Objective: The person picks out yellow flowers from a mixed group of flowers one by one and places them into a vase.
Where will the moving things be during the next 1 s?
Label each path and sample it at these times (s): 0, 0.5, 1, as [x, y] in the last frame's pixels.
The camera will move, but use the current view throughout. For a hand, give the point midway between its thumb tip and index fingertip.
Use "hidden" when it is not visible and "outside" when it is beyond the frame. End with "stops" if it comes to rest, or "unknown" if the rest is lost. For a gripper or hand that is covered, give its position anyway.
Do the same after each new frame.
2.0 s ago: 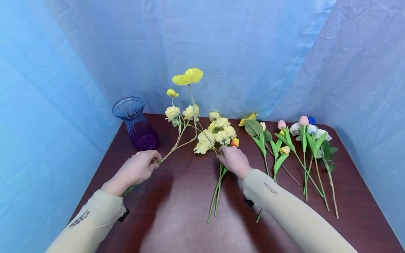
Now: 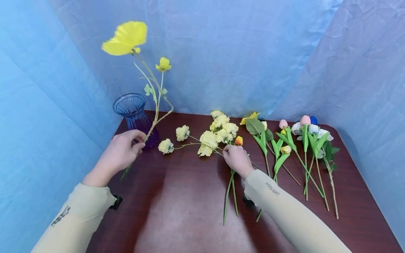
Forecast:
bright yellow poppy branch: [154, 91] [162, 87] [170, 72]
left hand: [147, 142] [146, 123] [144, 96]

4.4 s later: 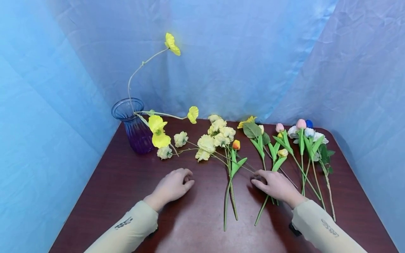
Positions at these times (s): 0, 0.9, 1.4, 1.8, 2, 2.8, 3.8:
orange-yellow tulip: [231, 179] [231, 178] [234, 177] [241, 171] [245, 165] [254, 128] [175, 34]
left hand: [195, 179] [225, 194] [223, 189] [224, 183] [225, 178] [213, 146] [155, 72]
right hand: [253, 179] [251, 185] [252, 185] [254, 186] [254, 186] [249, 189] [243, 189]

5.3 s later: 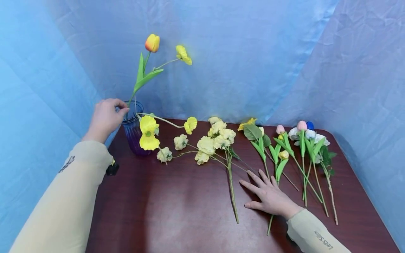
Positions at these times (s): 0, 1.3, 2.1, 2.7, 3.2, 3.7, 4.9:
pale yellow poppy with brown stem: [220, 157] [220, 157] [220, 157] [220, 157] [220, 157] [222, 153] [267, 149]

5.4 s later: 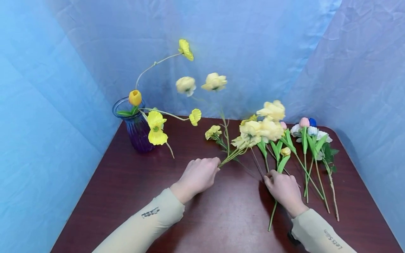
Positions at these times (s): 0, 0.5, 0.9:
pale yellow rose spray: [236, 148] [264, 144] [280, 135]
left hand: [218, 168] [220, 154] [224, 143]
right hand: [267, 176] [261, 176] [258, 178]

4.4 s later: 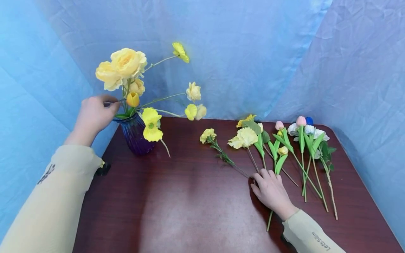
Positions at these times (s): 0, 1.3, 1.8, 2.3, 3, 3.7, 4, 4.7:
yellow carnation: [225, 157] [225, 157] [223, 156] [212, 155] [197, 149] [193, 154] [202, 157] [227, 158]

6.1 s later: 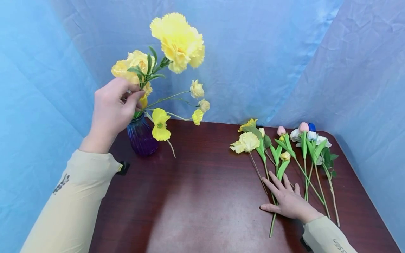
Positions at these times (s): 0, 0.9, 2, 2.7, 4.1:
yellow carnation: [147, 79] [139, 87] [123, 103] [112, 115] [112, 115]
pale yellow poppy with brown stem: [254, 163] [254, 163] [254, 163] [254, 163] [232, 159]
left hand: [144, 92] [137, 103] [130, 112] [156, 159] [228, 174]

